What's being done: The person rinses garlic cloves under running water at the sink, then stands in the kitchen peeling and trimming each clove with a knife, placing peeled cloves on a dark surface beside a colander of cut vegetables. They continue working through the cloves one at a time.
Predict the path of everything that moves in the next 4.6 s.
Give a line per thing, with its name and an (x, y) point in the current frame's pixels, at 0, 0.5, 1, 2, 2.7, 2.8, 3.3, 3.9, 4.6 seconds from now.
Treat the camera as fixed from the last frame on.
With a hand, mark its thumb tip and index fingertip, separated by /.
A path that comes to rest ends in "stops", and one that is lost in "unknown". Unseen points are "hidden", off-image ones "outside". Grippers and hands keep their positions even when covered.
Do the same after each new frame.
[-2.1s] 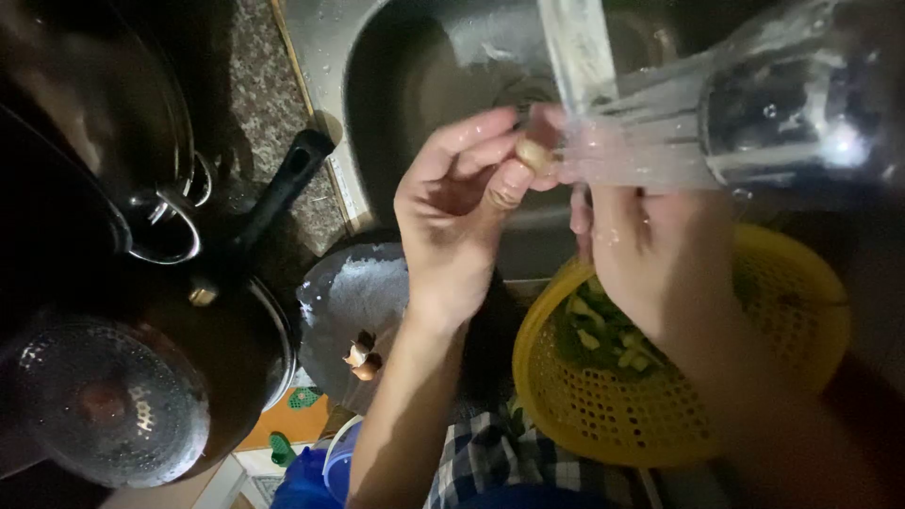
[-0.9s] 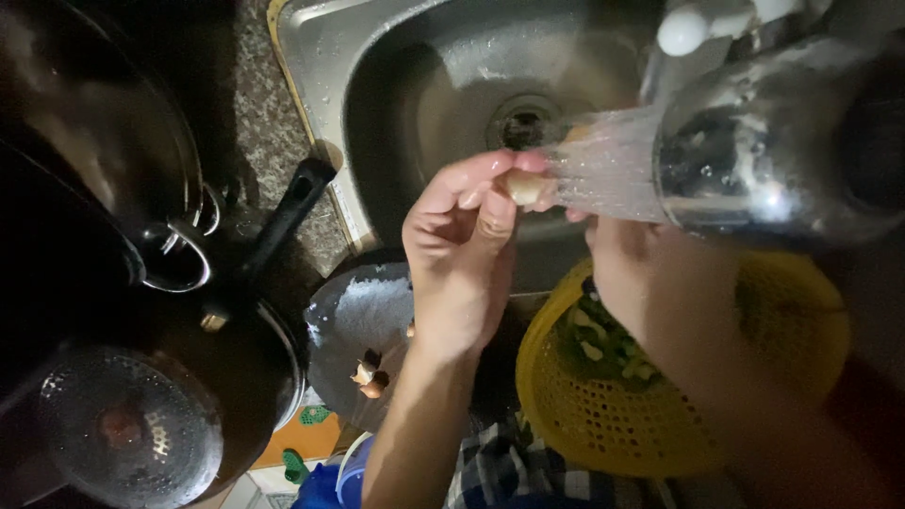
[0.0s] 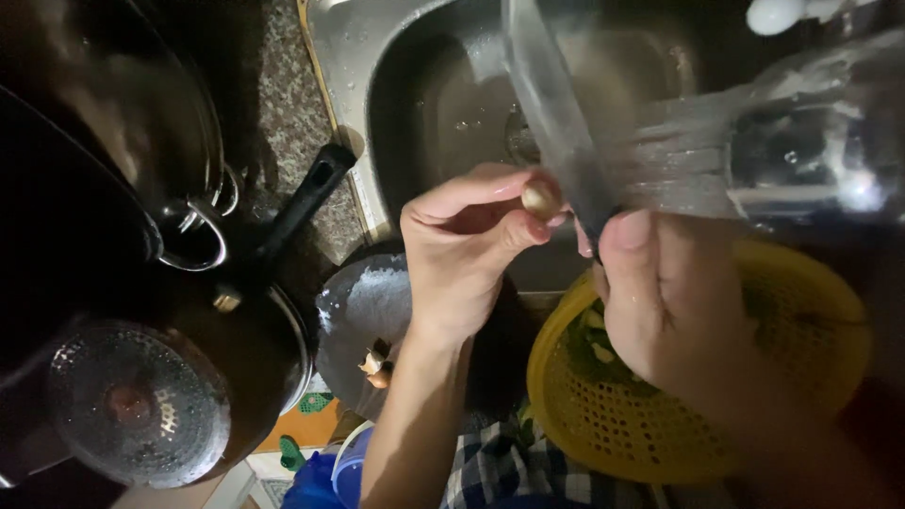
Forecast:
kitchen knife with black handle: (568, 148) (576, 125) (576, 123) (520, 119) (620, 89) (635, 70) (623, 89) (629, 92) (639, 78)
pale garlic clove: (539, 199) (545, 194) (547, 197) (526, 187) (525, 174) (523, 171) (524, 171) (531, 177) (522, 174)
left hand: (535, 231)/(524, 194) (539, 219)/(535, 188) (532, 219)/(533, 190) (520, 202)/(519, 166) (516, 189)/(511, 170) (516, 185)/(509, 167) (517, 186)/(515, 168) (524, 195)/(527, 157) (512, 187)/(515, 160)
right hand: (630, 216)/(577, 223) (595, 168)/(559, 149) (596, 179)/(565, 178) (567, 206)/(557, 180) (562, 191)/(574, 152) (557, 193)/(577, 158) (564, 168)/(549, 156) (580, 182)/(567, 171) (577, 180)/(565, 163)

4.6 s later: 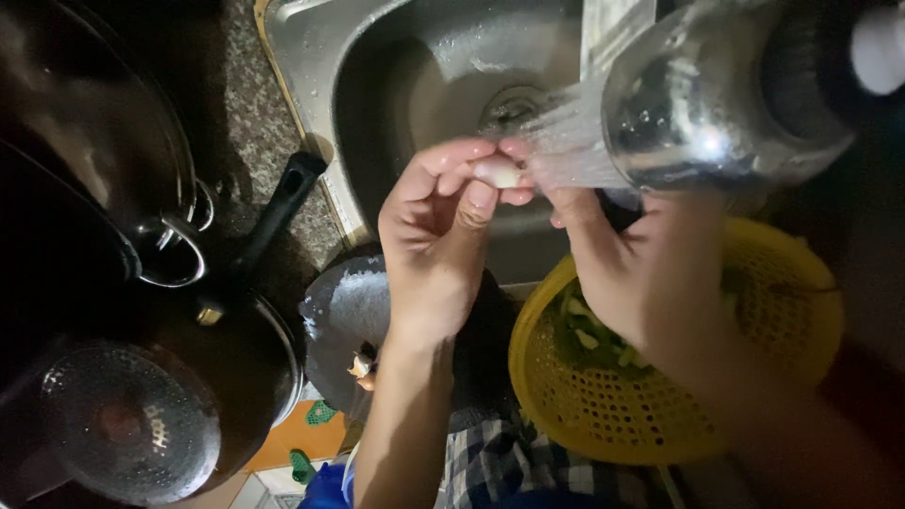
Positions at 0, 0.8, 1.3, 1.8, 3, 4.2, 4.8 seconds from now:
kitchen knife with black handle: (605, 71) (529, 133) (516, 133) (499, 110) (559, 157) (498, 129) (476, 124)
pale garlic clove: (498, 173) (505, 167) (508, 170) (508, 181) (488, 177) (498, 170) (514, 184)
left hand: (489, 186)/(490, 158) (498, 188)/(486, 174) (499, 190)/(490, 180) (500, 199)/(491, 188) (474, 198)/(474, 171) (500, 197)/(485, 175) (521, 208)/(506, 195)
right hand: (551, 175)/(540, 159) (589, 201)/(548, 183) (562, 199)/(536, 193) (547, 186)/(532, 188) (576, 149)/(537, 172) (571, 199)/(543, 207) (547, 212)/(543, 188)

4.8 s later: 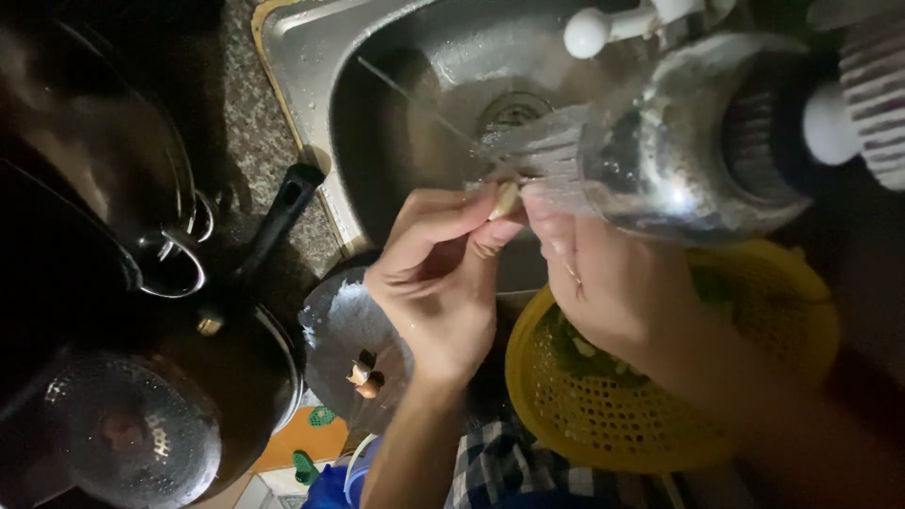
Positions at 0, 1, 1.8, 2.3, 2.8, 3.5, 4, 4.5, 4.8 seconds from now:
kitchen knife with black handle: (467, 141) (521, 128) (486, 14) (600, 45) (449, 249) outside outside outside outside
pale garlic clove: (505, 199) (482, 206) (486, 214) (488, 219) (357, 351) outside outside outside outside
left hand: (512, 222)/(497, 210) (485, 223)/(477, 202) (486, 240)/(450, 179) (465, 232)/(468, 213) (371, 374)/(362, 344) outside outside outside outside
right hand: (539, 225)/(535, 201) (531, 233)/(528, 200) (526, 180)/(540, 88) (548, 124)/outside (475, 308)/(468, 292) outside outside outside outside

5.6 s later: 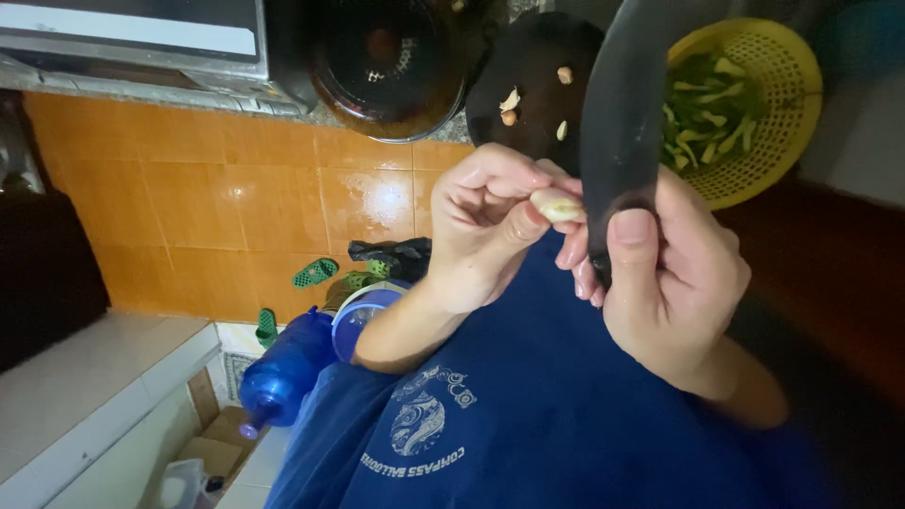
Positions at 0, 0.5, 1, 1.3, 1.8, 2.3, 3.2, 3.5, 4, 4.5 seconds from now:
kitchen knife with black handle: (622, 141) (602, 137) (591, 123) (583, 121) (583, 120) (583, 119) (594, 109) (587, 113) (619, 110) (676, 145)
pale garlic clove: (557, 206) (553, 202) (550, 187) (544, 181) (544, 188) (547, 168) (557, 155) (551, 151) (553, 162) (543, 214)
left hand: (528, 217)/(540, 192) (531, 213)/(540, 185) (531, 199)/(532, 177) (524, 193)/(535, 167) (523, 201)/(535, 174) (523, 179)/(540, 157) (538, 162)/(545, 145) (532, 158)/(541, 139) (536, 175)/(538, 155) (519, 220)/(544, 200)
right hand: (628, 211)/(597, 171) (609, 195)/(584, 148) (601, 182)/(573, 138) (593, 178)/(578, 122) (585, 179)/(562, 168) (586, 169)/(571, 125) (597, 156)/(572, 146) (588, 157)/(568, 125) (621, 147)/(593, 99) (597, 226)/(615, 201)

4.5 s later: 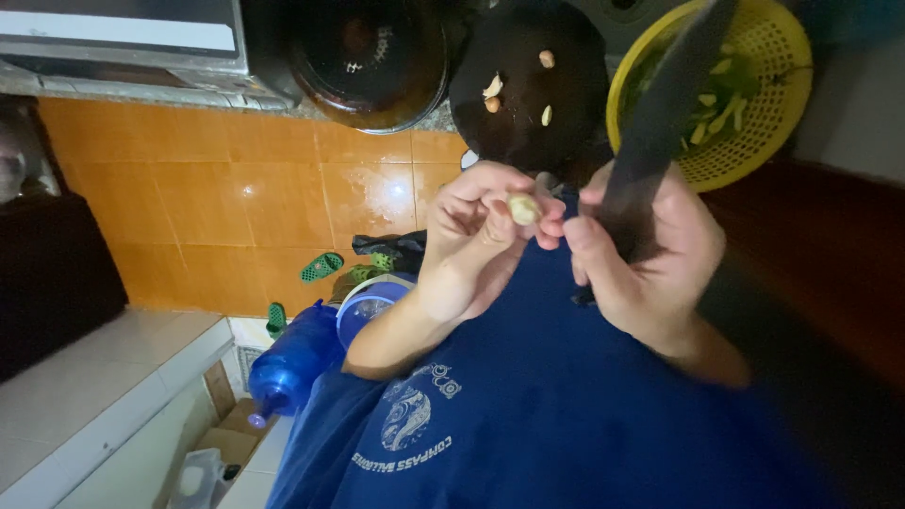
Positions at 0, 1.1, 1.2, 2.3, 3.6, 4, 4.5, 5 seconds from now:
kitchen knife with black handle: (653, 134) (632, 149) (652, 144) (716, 36) (650, 77) (641, 94) (610, 115) (602, 125)
pale garlic clove: (523, 209) (527, 232) (529, 230) (840, 124) (580, 119) (591, 116) (578, 132) (578, 132)
orange-skinned garlic clove: (492, 105) (492, 105) (492, 105) (492, 105) (492, 105) (492, 105) (508, 110) (477, 129)
left hand: (498, 217)/(524, 195) (512, 218)/(507, 223) (520, 226)/(510, 222) (606, 181)/(573, 130) (554, 121)/(545, 116) (553, 121)/(546, 112) (524, 109)/(516, 105) (521, 114)/(506, 112)
right hand: (577, 220)/(595, 194) (565, 233)/(567, 231) (567, 222)/(578, 214) (667, 28)/(678, 24) (630, 87)/(631, 59) (618, 112)/(620, 88) (593, 129)/(591, 111) (587, 141)/(584, 120)

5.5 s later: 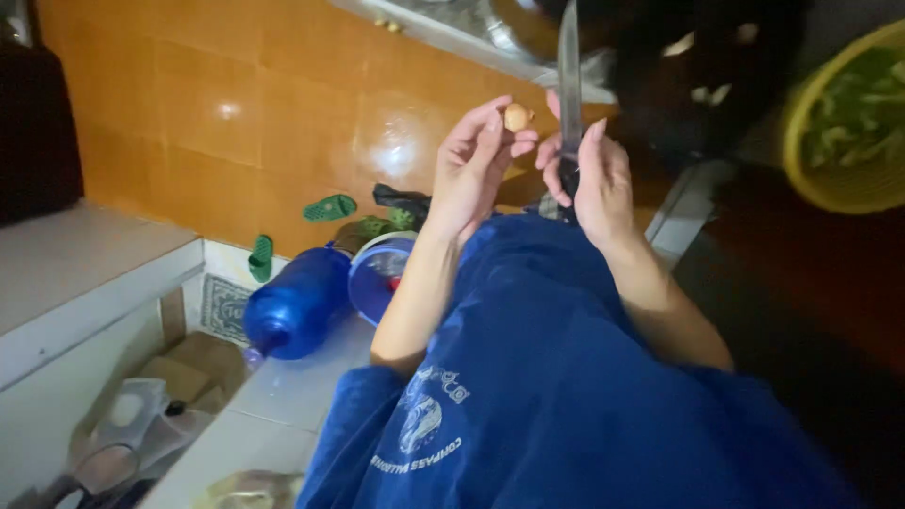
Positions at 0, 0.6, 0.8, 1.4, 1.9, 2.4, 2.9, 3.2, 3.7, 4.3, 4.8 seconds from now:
kitchen knife with black handle: (570, 106) (358, 106) (387, 118) (415, 165) (432, 158) (404, 162) (401, 163) (388, 157) (415, 163) (416, 152) (424, 152)
orange-skinned garlic clove: (516, 117) (327, 127) (366, 135) (360, 184) (352, 215) (356, 195) (365, 201) (361, 177) (375, 188) (377, 197) (384, 202)
left hand: (493, 124)/(509, 102) (321, 153)/(309, 112) (362, 157)/(348, 114) (363, 207)/(338, 155) (350, 222)/(328, 208) (342, 214)/(332, 189) (352, 218)/(343, 200) (341, 193)/(341, 163) (354, 201)/(356, 179) (358, 212)/(354, 195) (366, 210)/(365, 200)
right hand: (601, 126)/(554, 97) (385, 138)/(352, 119) (419, 156)/(382, 140) (428, 230)/(388, 197) (430, 237)/(385, 155) (393, 258)/(368, 153) (395, 245)/(374, 147) (388, 243)/(378, 151) (411, 247)/(396, 160) (426, 230)/(380, 148) (430, 231)/(394, 247)

